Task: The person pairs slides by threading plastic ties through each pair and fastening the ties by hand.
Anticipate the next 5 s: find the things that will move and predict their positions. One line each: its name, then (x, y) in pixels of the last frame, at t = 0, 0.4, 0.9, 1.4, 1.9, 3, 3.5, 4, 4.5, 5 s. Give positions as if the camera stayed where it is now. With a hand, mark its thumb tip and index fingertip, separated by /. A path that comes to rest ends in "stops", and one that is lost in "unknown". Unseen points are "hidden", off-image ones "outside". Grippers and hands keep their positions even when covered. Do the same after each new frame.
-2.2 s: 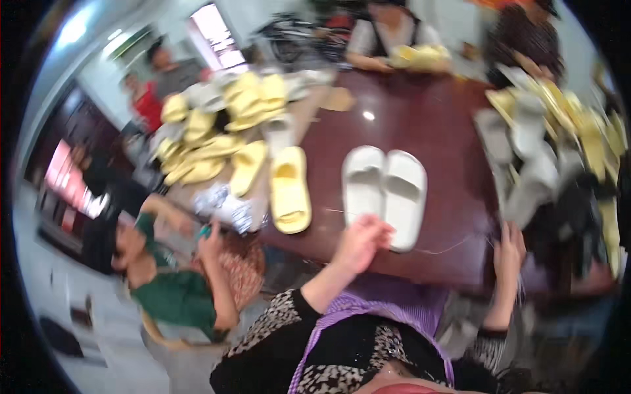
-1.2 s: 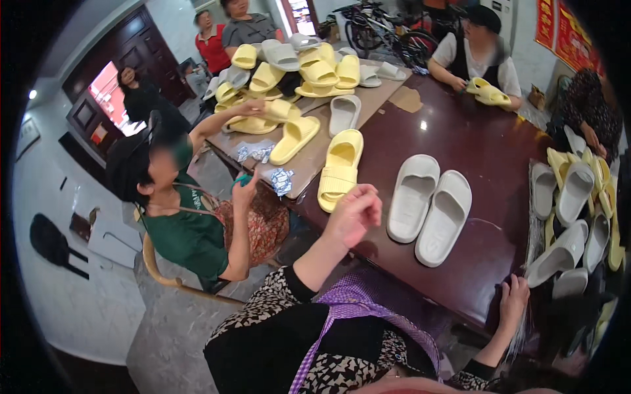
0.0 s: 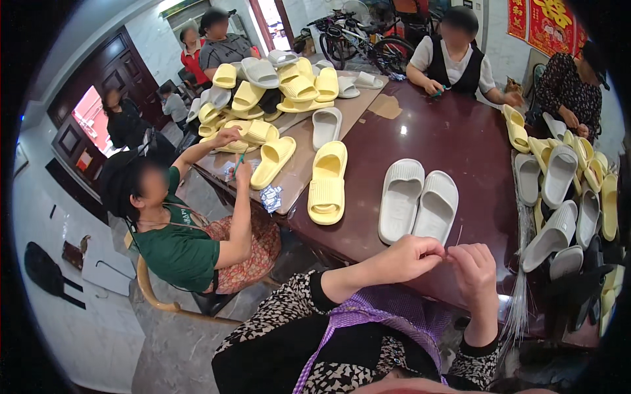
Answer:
light gray slide: (400, 201) (400, 201) (400, 201) (400, 201) (400, 201) (404, 202) (399, 198) (401, 199) (381, 241) (378, 246)
light gray slide: (435, 210) (435, 210) (435, 210) (435, 210) (435, 210) (433, 220) (426, 228) (424, 219) (419, 260) (419, 263)
thin clear plastic tie: (454, 246) (458, 248) (420, 232) (438, 202) (449, 186) (412, 165) (420, 163) (428, 161) (421, 189) (421, 203)
left hand: (438, 258)/(442, 256) (415, 252)/(420, 247) (406, 253)/(405, 251) (420, 203)/(416, 203) (427, 205)/(425, 203) (429, 216)/(432, 208) (431, 217)/(429, 213) (408, 186)/(408, 175) (419, 194)/(419, 187) (416, 202)/(417, 200)
right hand: (459, 258)/(456, 249) (494, 241)/(495, 234) (436, 233)/(436, 227) (455, 215)/(454, 205) (460, 182)/(465, 186) (419, 168)/(421, 170) (419, 166)/(421, 168) (438, 158)/(438, 160) (423, 191)/(424, 194) (426, 196)/(426, 199)

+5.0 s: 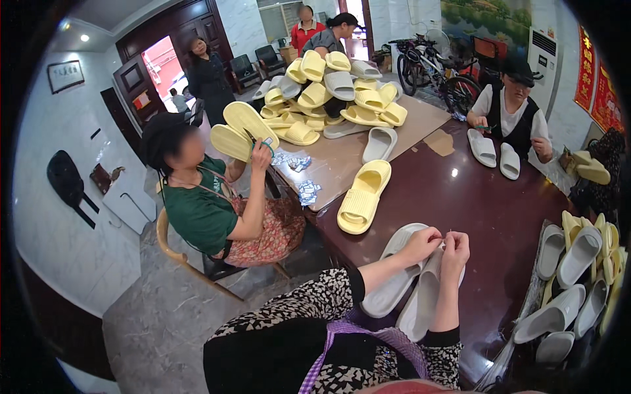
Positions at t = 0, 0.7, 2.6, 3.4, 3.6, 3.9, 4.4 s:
thin clear plastic tie: (443, 240) (441, 223) (439, 236) stops
left hand: (439, 238)/(440, 237) (436, 223)/(438, 223) (438, 229)/(439, 232) (432, 224)/(435, 226) (432, 227)/(436, 229) (432, 227)/(435, 229) (436, 231)/(436, 231)
right hand: (449, 235)/(449, 238) (444, 233)/(443, 231) (443, 239)/(442, 237) (439, 232)/(438, 231) (439, 236)/(439, 234) stops

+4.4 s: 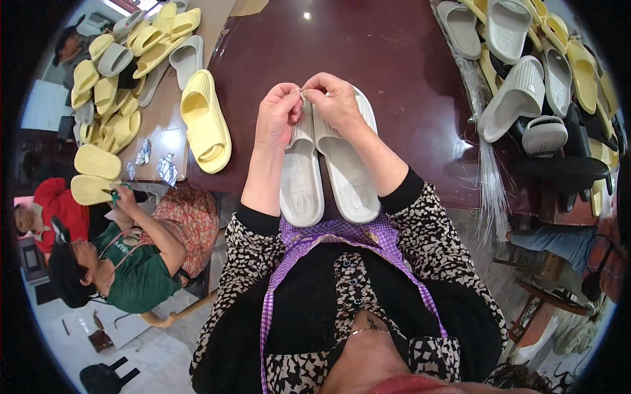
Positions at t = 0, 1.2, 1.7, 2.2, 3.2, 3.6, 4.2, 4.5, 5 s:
light gray slide: (301, 164) (303, 136) (404, 57) (527, 33) stops
light gray slide: (349, 158) (353, 126) (461, 31) (552, 60) stops
black slide: (560, 170) (560, 170) (560, 170) (560, 170) (614, 139) (575, 122) (560, 137) (558, 135) (561, 140)
gray slide: (544, 135) (544, 135) (544, 135) (544, 135) (537, 136) (524, 126) (525, 139) (526, 138) (513, 139)
left hand: (297, 90)/(297, 90) (270, 151)/(271, 139) (258, 148)/(261, 140) (278, 138)/(280, 128) (485, 116)/(486, 107) (481, 119)/(483, 114) (486, 142)/(488, 122) (489, 144)/(492, 115) (429, 65)/outside
right hand: (307, 92)/(306, 91) (319, 135)/(333, 130) (448, 40)/(454, 40) (582, 203)/(588, 218) unknown

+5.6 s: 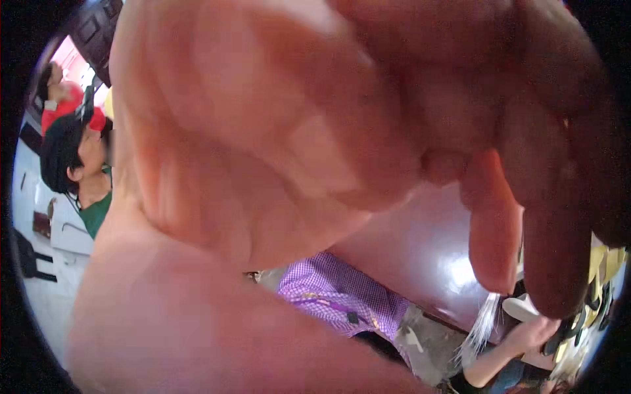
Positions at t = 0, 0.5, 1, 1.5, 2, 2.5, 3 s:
yellow slide: (300, 119) (300, 119) (321, 119) (324, 117) (309, 120) (296, 148) (353, 159)
yellow slide: (293, 155) (293, 155) (328, 151) (354, 154) (348, 153) (396, 180) (394, 181)
left hand: (402, 163)/(421, 7) (256, 114)/(260, 73) (302, 126)/(297, 120) (320, 136)/(317, 122) (306, 137)/(301, 125) (276, 154)/(271, 135) (337, 153)/(333, 138)
right hand: (547, 314)/(555, 304) (369, 221)/(367, 208) (358, 212)/(358, 194) (368, 187)/(381, 169) (367, 185)/(375, 175) (444, 171)/(440, 164) (428, 129)/(434, 120)

